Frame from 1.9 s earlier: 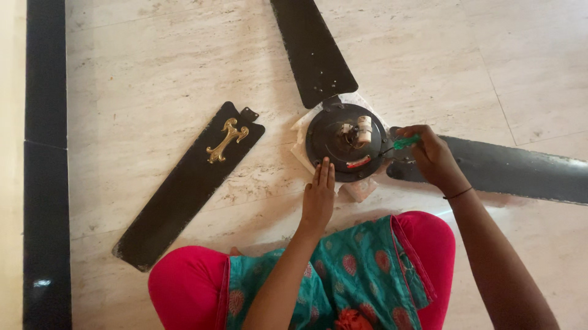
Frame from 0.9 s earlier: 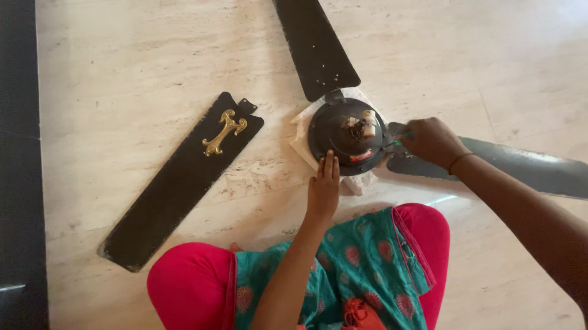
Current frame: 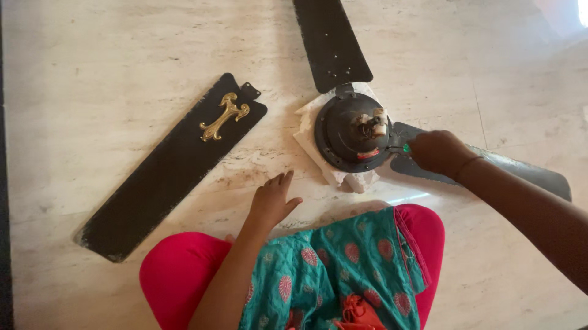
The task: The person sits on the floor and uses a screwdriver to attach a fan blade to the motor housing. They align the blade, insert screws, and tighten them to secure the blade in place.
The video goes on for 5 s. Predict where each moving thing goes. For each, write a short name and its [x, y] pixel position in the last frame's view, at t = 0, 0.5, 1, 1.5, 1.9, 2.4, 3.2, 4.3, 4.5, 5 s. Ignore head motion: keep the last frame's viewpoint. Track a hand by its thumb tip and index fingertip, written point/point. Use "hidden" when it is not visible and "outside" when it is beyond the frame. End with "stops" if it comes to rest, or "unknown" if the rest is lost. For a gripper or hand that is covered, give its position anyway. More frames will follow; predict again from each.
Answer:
green-handled screwdriver: [405, 148] [410, 153] [414, 148] [417, 148] [421, 148] [418, 150] [422, 146] [414, 152] [416, 152] [425, 154]
right hand: [416, 153]/[421, 151] [420, 159]/[419, 146] [418, 150]/[422, 149] [426, 152]/[425, 145] [428, 136]/[441, 139] [435, 154]/[430, 147] [433, 147]/[444, 140] [426, 159]/[422, 146] [431, 155]/[435, 152] [433, 151]/[441, 152]

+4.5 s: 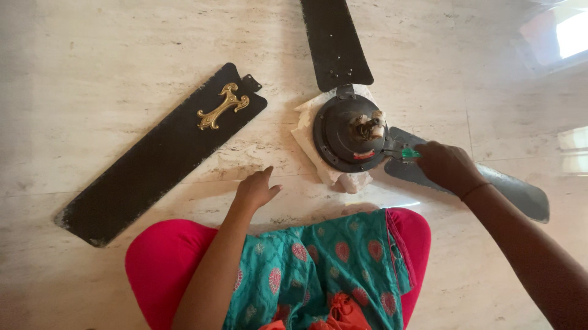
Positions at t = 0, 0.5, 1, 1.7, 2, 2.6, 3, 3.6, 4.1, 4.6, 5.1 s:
right hand: [419, 157]/[422, 154] [422, 153]/[429, 155] [413, 149]/[418, 150] [417, 154]/[417, 146] [420, 147]/[425, 141] [415, 150]/[412, 139] [417, 151]/[414, 139] [400, 142]/[410, 130] [421, 145]/[417, 125] [417, 144]/[416, 133] [416, 145]/[418, 133]

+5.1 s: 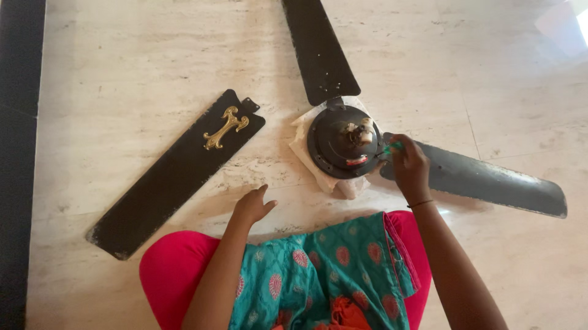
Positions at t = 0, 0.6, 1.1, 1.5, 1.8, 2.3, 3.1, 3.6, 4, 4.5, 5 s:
green-handled screwdriver: [388, 149] [392, 150] [390, 149] [393, 154] [395, 140] [394, 141] [392, 148] [390, 156] [392, 155] [394, 153] [395, 150]
left hand: [276, 204]/[265, 186] [276, 205]/[266, 186] [319, 197]/[327, 169] stops
right hand: [395, 149]/[395, 138] [402, 152]/[398, 146] [393, 152]/[399, 148] [395, 155]/[404, 151] [398, 143]/[404, 136] [397, 145]/[399, 140] [393, 151]/[400, 147] [392, 159]/[397, 154] [394, 159]/[398, 153] [399, 156]/[399, 152] [404, 154]/[408, 151]

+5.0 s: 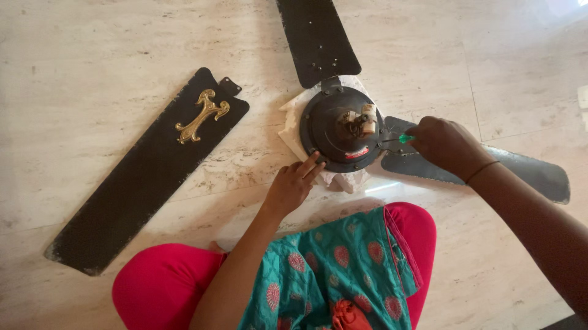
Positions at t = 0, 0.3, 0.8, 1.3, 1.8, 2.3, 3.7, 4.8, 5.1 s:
green-handled screwdriver: [402, 138] [398, 142] [396, 140] [392, 144] [390, 143] [424, 172] [368, 211] [321, 243] [313, 238]
left hand: [310, 187]/[322, 163] [310, 188]/[321, 163] [308, 186]/[320, 162] [307, 185]/[319, 162] [307, 185]/[318, 160] [122, 216]/[100, 197] outside [319, 283]/[323, 270] [151, 179]/[112, 151]
right hand: [412, 144]/[416, 141] [405, 145]/[403, 141] [405, 144]/[402, 139] [399, 149]/[404, 145] [390, 145]/[404, 146] [425, 182]/[419, 187] [367, 216]/[356, 219] [317, 236]/[308, 236] [302, 238]/[297, 250]

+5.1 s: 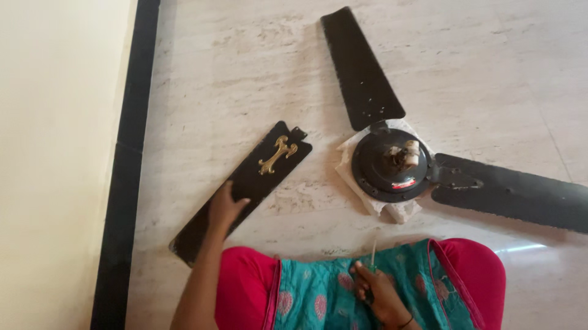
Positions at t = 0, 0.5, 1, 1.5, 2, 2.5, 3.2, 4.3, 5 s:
green-handled screwdriver: [372, 266] [366, 262] [367, 235] [373, 195] [369, 200] [366, 201] [367, 201] [381, 222] [418, 208]
black fan blade with gold ornament: [242, 192] [237, 188] [227, 207] [249, 202] [268, 198] [275, 204] [276, 207] [274, 214] [272, 216]
left hand: [248, 200]/[230, 179] [231, 196]/[224, 191] [212, 229]/[232, 213] [233, 234]/[249, 220] [251, 227]/[271, 214] [254, 242]/[284, 234] [256, 252]/[285, 241] [317, 233]/[307, 181] [316, 232]/[309, 183]
right hand: [360, 264]/[355, 276] [355, 264]/[351, 275] [355, 236]/[349, 245] [357, 191]/[352, 191] [356, 197]/[361, 205] [353, 196]/[355, 204] [354, 198]/[356, 205] [372, 217]/[367, 218] [407, 200]/[405, 211]

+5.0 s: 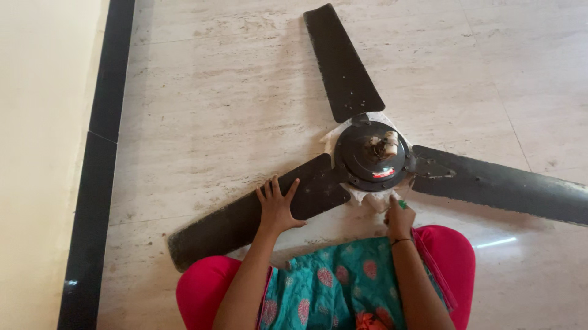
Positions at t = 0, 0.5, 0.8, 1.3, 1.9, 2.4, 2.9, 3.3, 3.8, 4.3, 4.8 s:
green-handled screwdriver: [402, 202] [406, 197] [405, 199] [395, 198] [402, 213] [406, 220] [328, 255] [327, 257] [323, 255] [255, 189] [272, 191]
black fan blade with gold ornament: [261, 211] [255, 213] [261, 213] [256, 217] [264, 215] [275, 216] [266, 218] [266, 218] [266, 218] [266, 218] [271, 224]
left hand: [304, 226]/[297, 178] [305, 223]/[298, 176] [305, 223]/[293, 175] [305, 224]/[293, 176] [311, 224]/[300, 176] [324, 215]/[304, 174] [319, 224]/[337, 224] [324, 242]/[340, 231] [320, 236]/[327, 227] [260, 183]/[262, 186] [281, 186]/[272, 199]
right hand: [392, 194]/[391, 205] [393, 192]/[392, 192] [392, 194]/[391, 193] [383, 194]/[382, 193] [394, 209]/[395, 206] [412, 216]/[398, 224] [356, 250]/[343, 240] [368, 247]/[364, 233] [371, 250]/[368, 237] [369, 229]/[359, 222] [359, 228]/[352, 223]

